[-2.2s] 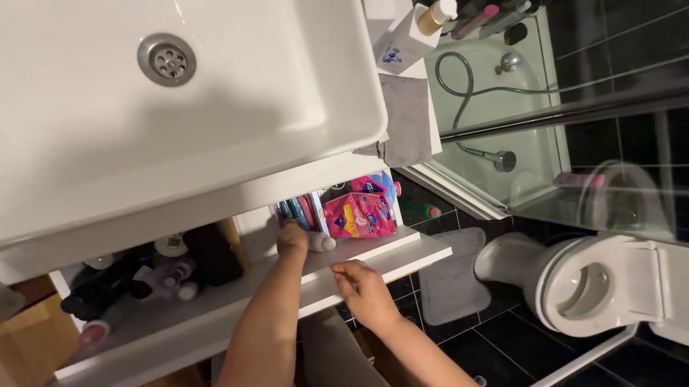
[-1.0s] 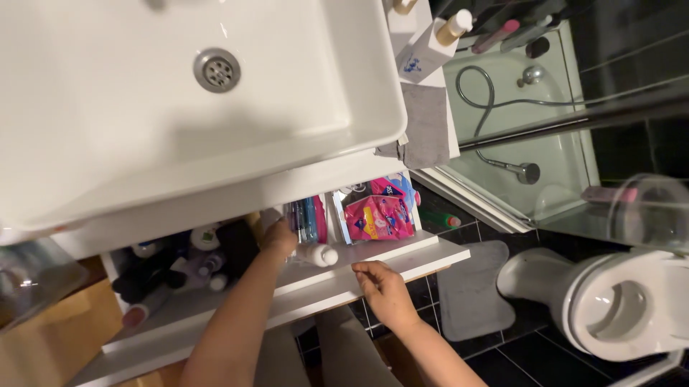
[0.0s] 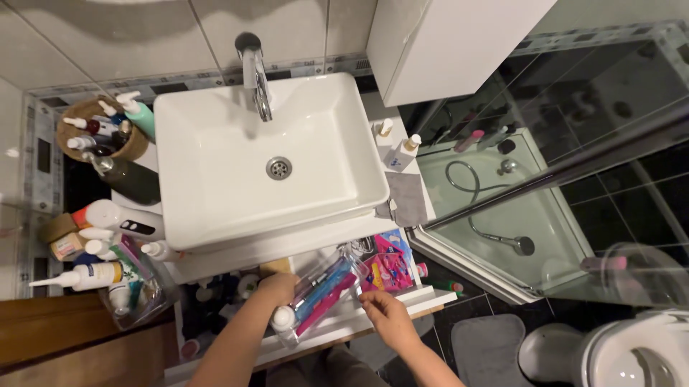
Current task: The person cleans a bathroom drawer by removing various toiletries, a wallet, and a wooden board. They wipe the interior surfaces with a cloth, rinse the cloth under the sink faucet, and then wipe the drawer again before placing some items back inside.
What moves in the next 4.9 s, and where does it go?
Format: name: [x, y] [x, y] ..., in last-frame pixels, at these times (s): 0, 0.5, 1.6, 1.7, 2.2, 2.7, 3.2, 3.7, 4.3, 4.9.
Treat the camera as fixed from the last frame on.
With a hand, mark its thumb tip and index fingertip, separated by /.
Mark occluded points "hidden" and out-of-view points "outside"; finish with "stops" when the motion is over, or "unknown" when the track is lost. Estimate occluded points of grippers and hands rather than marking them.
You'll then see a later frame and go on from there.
clear plastic tray of toothbrushes: [321, 292] [346, 284] [409, 244] [412, 243] [407, 248] [408, 227] [392, 234] [399, 232] [424, 232] [409, 192]
grey cleaning cloth: [406, 199] [406, 199] hidden hidden hidden hidden [400, 191] [388, 177] [393, 174] [436, 271]
left hand: [289, 302]/[295, 295] [312, 297]/[314, 296] [381, 271]/[379, 266] [382, 271]/[379, 268] [377, 280]/[368, 279] [375, 265]/[376, 247] [371, 274]/[368, 254] [380, 271]/[374, 249] [397, 267]/[394, 242] [401, 218]/[394, 215]
right hand: [365, 304]/[360, 298] [375, 290]/[377, 281] [432, 287]/[426, 269] [437, 286]/[428, 269] [434, 284]/[423, 279] [420, 250]/[422, 240] [393, 201]/[416, 180] [394, 181]/[399, 165] [401, 181]/[404, 176] [438, 259]/[440, 255]

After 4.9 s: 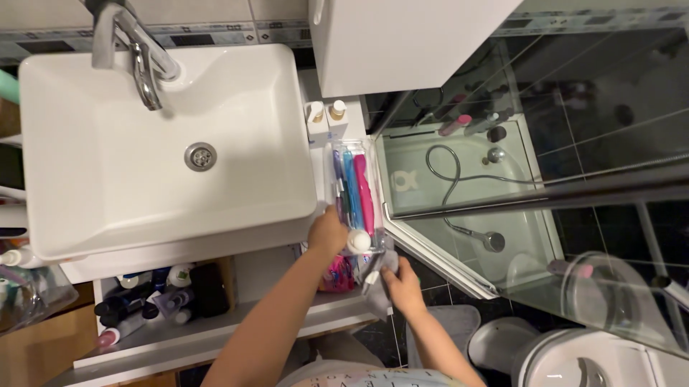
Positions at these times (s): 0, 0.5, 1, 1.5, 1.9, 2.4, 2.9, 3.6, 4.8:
clear plastic tray of toothbrushes: [354, 196] [356, 188] [340, 206] stops
grey cleaning cloth: [380, 279] [369, 262] [340, 313] outside outside outside outside outside [188, 149]
chrome faucet lever: [104, 34] hidden hidden hidden hidden hidden hidden hidden [135, 33]
left hand: [342, 224]/[337, 219] [343, 213]/[338, 225] [278, 328]/[277, 319] outside outside outside outside outside [165, 122]/[177, 134]
right hand: [383, 268]/[388, 261] [376, 247]/[382, 243] [338, 302]/[344, 294] outside/[212, 382] outside outside outside outside [120, 41]/outside

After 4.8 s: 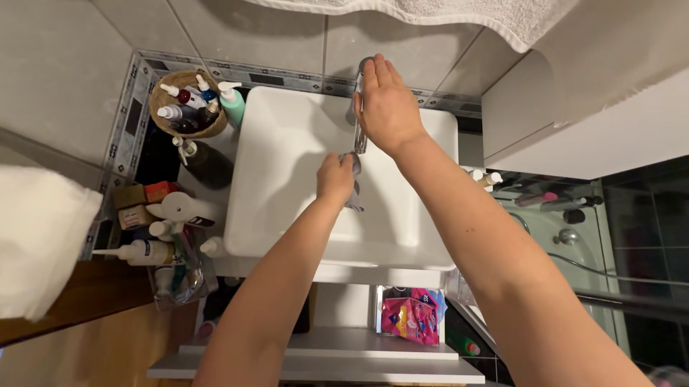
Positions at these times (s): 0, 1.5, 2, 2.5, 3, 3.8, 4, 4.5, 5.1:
grey cleaning cloth: [353, 183] outside [337, 351] [358, 280] [334, 280] [328, 317] [354, 317] [347, 317] [330, 314]
left hand: [345, 157]/[346, 168] [336, 336]/[327, 331] outside [299, 356]/[294, 355] [298, 345]/[297, 357] stops
right hand: [357, 94]/[369, 63] [339, 335]/[330, 319] [335, 348]/[343, 336] [358, 288]/[361, 273] [333, 289]/[331, 280] [326, 324]/[326, 321] [357, 322]/[359, 321] [353, 325]/[355, 322] [302, 300]/[315, 294]

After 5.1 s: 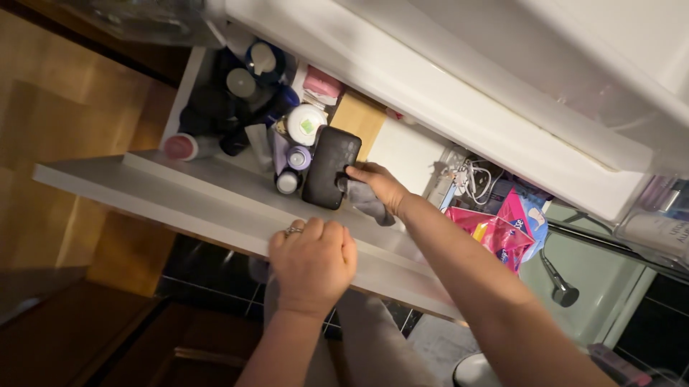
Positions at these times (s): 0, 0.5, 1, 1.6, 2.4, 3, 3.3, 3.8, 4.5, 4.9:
grey cleaning cloth: [366, 200] [343, 190] [351, 178] [356, 193] [379, 198] [395, 347] outside outside outside outside
black zippered wallet case: [331, 168] [331, 168] [331, 168] [327, 145] [379, 158] [431, 286] outside hidden outside outside
clear box with wooden board lid: [358, 120] [358, 120] [352, 120] [355, 129] [407, 168] [483, 249] [504, 282] outside outside outside
left hand: [338, 229]/[332, 247] [337, 226]/[330, 244] [346, 217]/[339, 202] [333, 137]/[320, 132] [382, 159]/[375, 133] [441, 304]/[419, 241] outside/[425, 297] unknown
right hand: [335, 165]/[347, 166] [332, 157]/[342, 169] [359, 134]/[325, 149] [345, 142]/[351, 161] [376, 182]/[369, 187] [438, 284]/[415, 262] [461, 340]/[458, 317] outside outside outside

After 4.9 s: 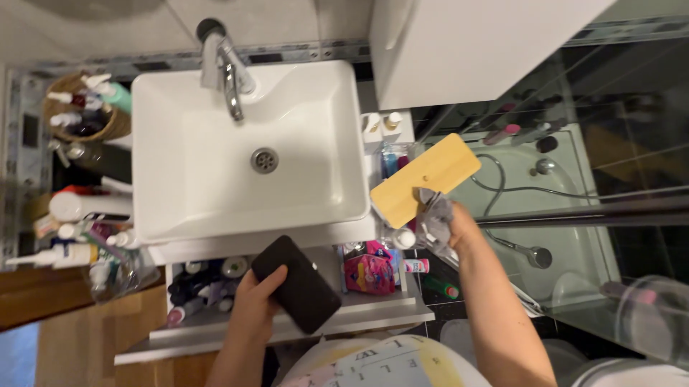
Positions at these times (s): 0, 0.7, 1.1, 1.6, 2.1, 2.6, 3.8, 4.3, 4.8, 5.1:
grey cleaning cloth: [434, 221] [461, 244] [462, 287] [417, 315] [369, 334] [305, 350] [219, 272] [177, 313] [150, 275] [186, 308]
black zippered wallet case: [296, 284] [347, 237] stops
deodorant spray can with blue cap: [213, 263] [213, 263] [213, 263] [213, 263] [213, 263] [213, 263] hidden [178, 287] [140, 246] [139, 247]
left hand: [284, 268]/[280, 258] [339, 239]/[329, 245] [343, 240]/[340, 253] [306, 267]/[322, 273] [218, 368]/[213, 359] outside outside/[231, 382] [186, 368]/[191, 358] [208, 372]/[212, 364] [210, 367]/[195, 354]
right hand: [429, 203]/[423, 201] [452, 224]/[444, 220] [457, 267]/[449, 261] [411, 287]/[410, 281] [359, 303]/[367, 303] [299, 332]/[296, 328] [200, 265]/[221, 256] [178, 302]/[178, 277] [136, 255]/[125, 233] [185, 292]/[196, 289]

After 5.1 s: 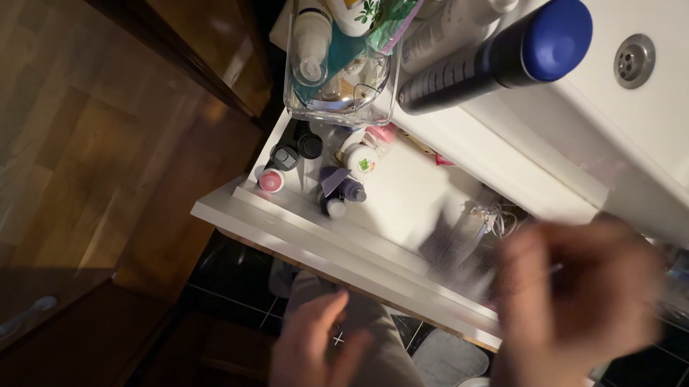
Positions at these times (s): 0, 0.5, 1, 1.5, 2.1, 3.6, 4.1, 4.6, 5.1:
grey cleaning cloth: [463, 249] [318, 326] [297, 323] [309, 316] [306, 317] [350, 327] [348, 324] [342, 322] [359, 340]
lilac squeeze tube: [333, 180] [331, 184] [353, 185] [522, 137] [532, 112] stops
purple spray bottle with silver cap: [353, 190] [353, 190] [353, 190] [353, 190] [353, 190] [587, 157] [557, 156] [552, 152] [551, 170]
left hand: [366, 333]/[344, 295] [334, 346]/[309, 306] [319, 330]/[289, 306] [328, 325]/[309, 311] [325, 326]/[307, 310] [369, 339]/[347, 313] [365, 334]/[348, 307] [359, 333]/[339, 305] [371, 343]/[374, 324]
right hand: [521, 233]/[533, 238] [360, 192]/[336, 172] [392, 199]/[369, 188] [596, 139]/[603, 130] [470, 219]/[465, 212] [560, 167]/[639, 157] [537, 161]/[597, 151] [521, 181]/[592, 166] [506, 176]/[545, 169]

